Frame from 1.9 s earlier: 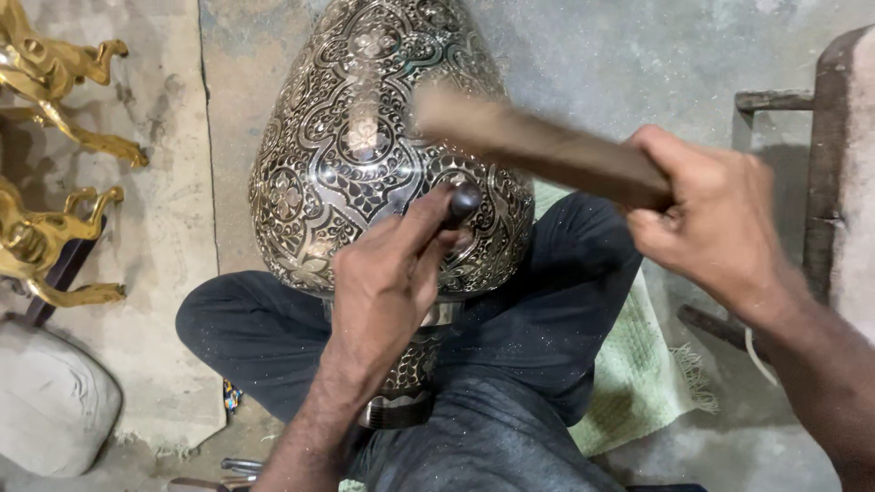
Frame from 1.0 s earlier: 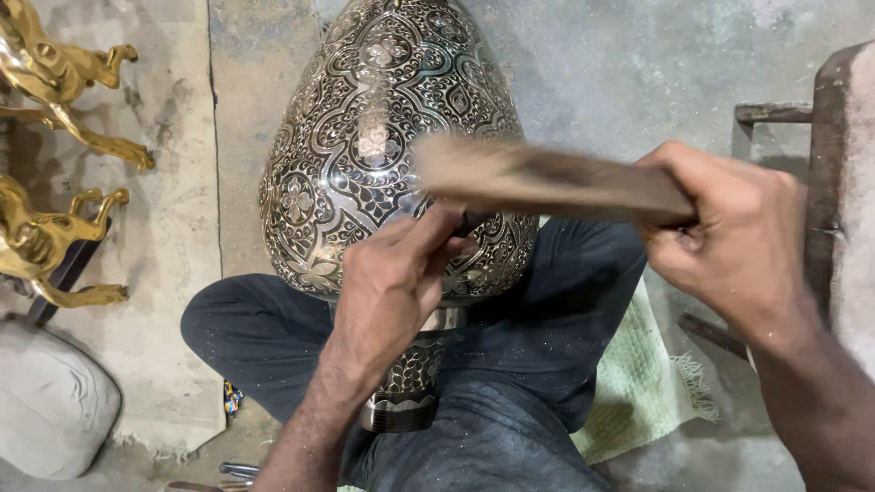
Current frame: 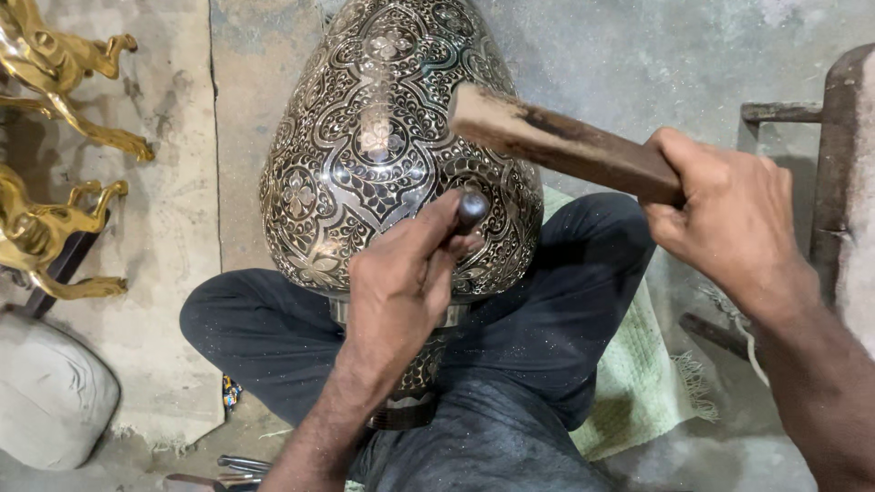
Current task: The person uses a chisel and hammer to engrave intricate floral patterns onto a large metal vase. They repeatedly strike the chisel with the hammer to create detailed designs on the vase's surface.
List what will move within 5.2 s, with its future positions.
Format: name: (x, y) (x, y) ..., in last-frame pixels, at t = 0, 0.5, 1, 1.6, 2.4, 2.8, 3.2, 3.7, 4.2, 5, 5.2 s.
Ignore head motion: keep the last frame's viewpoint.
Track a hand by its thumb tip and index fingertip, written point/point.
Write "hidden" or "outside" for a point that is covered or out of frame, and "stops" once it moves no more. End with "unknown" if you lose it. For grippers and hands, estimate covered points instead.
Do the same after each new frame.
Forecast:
wooden striking stick: (571, 148) (554, 185) (563, 142) (603, 140) (549, 179) (543, 143) (528, 141) (485, 186) (426, 163) (469, 222) (476, 224)
metal chisel: (465, 216) (472, 220) (479, 225) (478, 220) (483, 225) (429, 228) (421, 228) (430, 242) (431, 238) hidden hidden
left hand: (449, 243)/(458, 194) (454, 241)/(453, 213) (457, 245)/(473, 199) (457, 243)/(472, 202) (450, 250)/(481, 208) (445, 231)/(438, 196) (444, 231)/(423, 195) (451, 232)/(443, 219) (451, 237)/(440, 219) (439, 257)/(440, 252) (434, 259)/(443, 254)
right hand: (656, 185)/(657, 160) (670, 199)/(670, 190) (622, 201)/(630, 181) (631, 207)/(648, 199) (660, 208)/(641, 185) (646, 185)/(643, 162) (648, 131)/(644, 122) (633, 161)/(627, 140) (599, 175)/(586, 143) (593, 170)/(605, 160) (583, 157)/(593, 157)

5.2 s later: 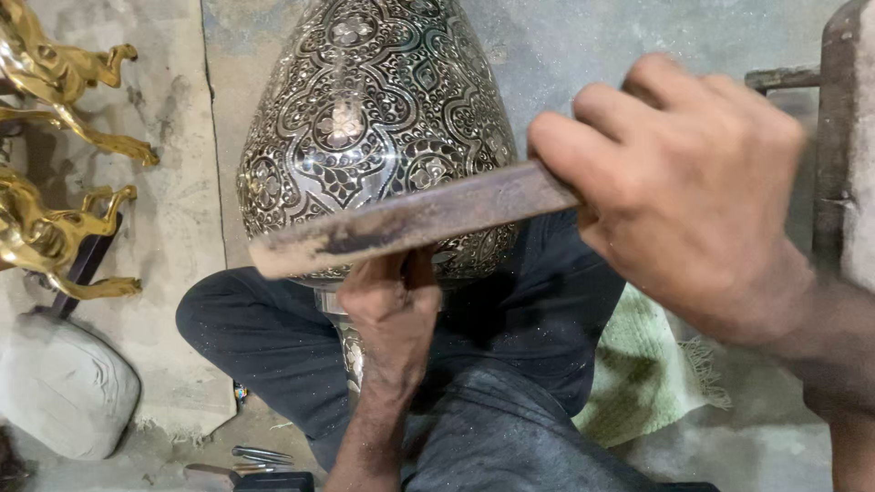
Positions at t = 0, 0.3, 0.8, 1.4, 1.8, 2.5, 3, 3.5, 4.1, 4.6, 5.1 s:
wooden striking stick: (431, 216) (369, 236) (441, 191) (460, 110) (429, 95) (229, 164) (229, 165) (208, 178) (260, 154) (327, 93) (280, 153)
metal chisel: hidden hidden hidden (208, 217) (242, 195) (254, 207) (257, 208) (265, 211) (278, 209) (248, 206) (253, 209)
large engraved metal vase: (379, 156) (379, 156) (359, 161) (314, 204) (281, 188) (254, 156) stops
left hand: (414, 254)/(422, 249) (420, 254)/(420, 251) (412, 237)/(410, 214) (232, 223)/(206, 200) (256, 212)/(240, 176) (262, 215)/(250, 193) (263, 216)/(253, 195) (272, 221)/(263, 203) (284, 218)/(277, 204) (258, 217)/(238, 188) (259, 217)/(249, 196)
right hand: (542, 136)/(548, 135) (555, 149)/(546, 154) (594, 153)/(559, 130) (528, 168)/(531, 93) (498, 66)/(492, 48) (197, 84)/(207, 79) (197, 91)/(214, 91) (191, 102)/(199, 91) (233, 62)/(247, 65) (324, 24)/(346, 8) (272, 98)/(266, 83)

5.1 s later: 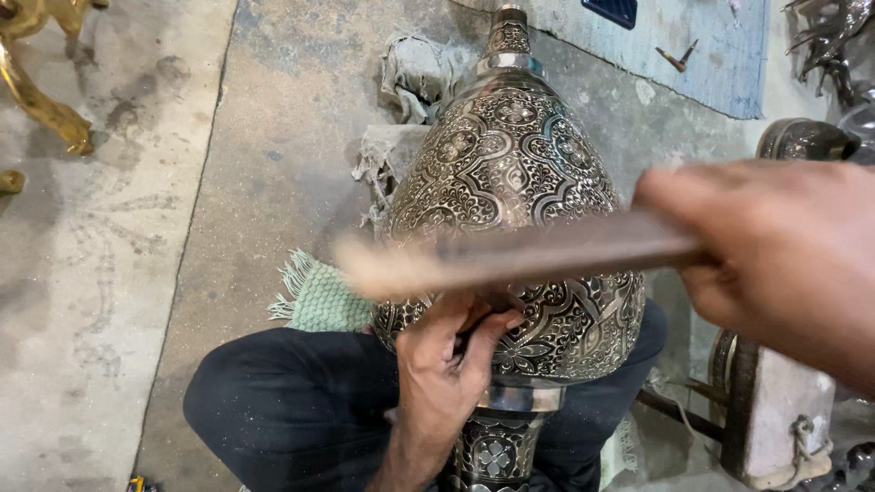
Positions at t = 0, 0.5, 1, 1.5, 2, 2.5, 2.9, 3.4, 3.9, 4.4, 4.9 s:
wooden striking stick: (533, 254) (524, 270) (502, 289) (490, 291) (528, 256) (475, 205) (469, 273) (498, 218) (449, 260) (423, 278) (497, 267)
metal chisel: (492, 299) (491, 312) (487, 310) (483, 308) (480, 306) (460, 299) (467, 309) (477, 302) stops
left hand: (500, 310)/(498, 286) (496, 316)/(498, 303) (495, 323)/(505, 311) (491, 326)/(496, 306) (493, 317)/(493, 307) (492, 309)/(471, 287) (497, 310)/(478, 295) (493, 311)/(489, 288) (486, 313)/(484, 286) (486, 318)/(486, 291) (481, 309)/(487, 290)
right hand: (682, 255)/(678, 242) (653, 241)/(638, 224) (668, 261)/(647, 247) (673, 255)/(647, 242) (679, 242)/(670, 229) (645, 185)/(632, 183) (619, 224)/(610, 211) (643, 209)/(637, 192) (642, 217)/(630, 229) (613, 241)/(577, 236) (637, 231)/(628, 217)

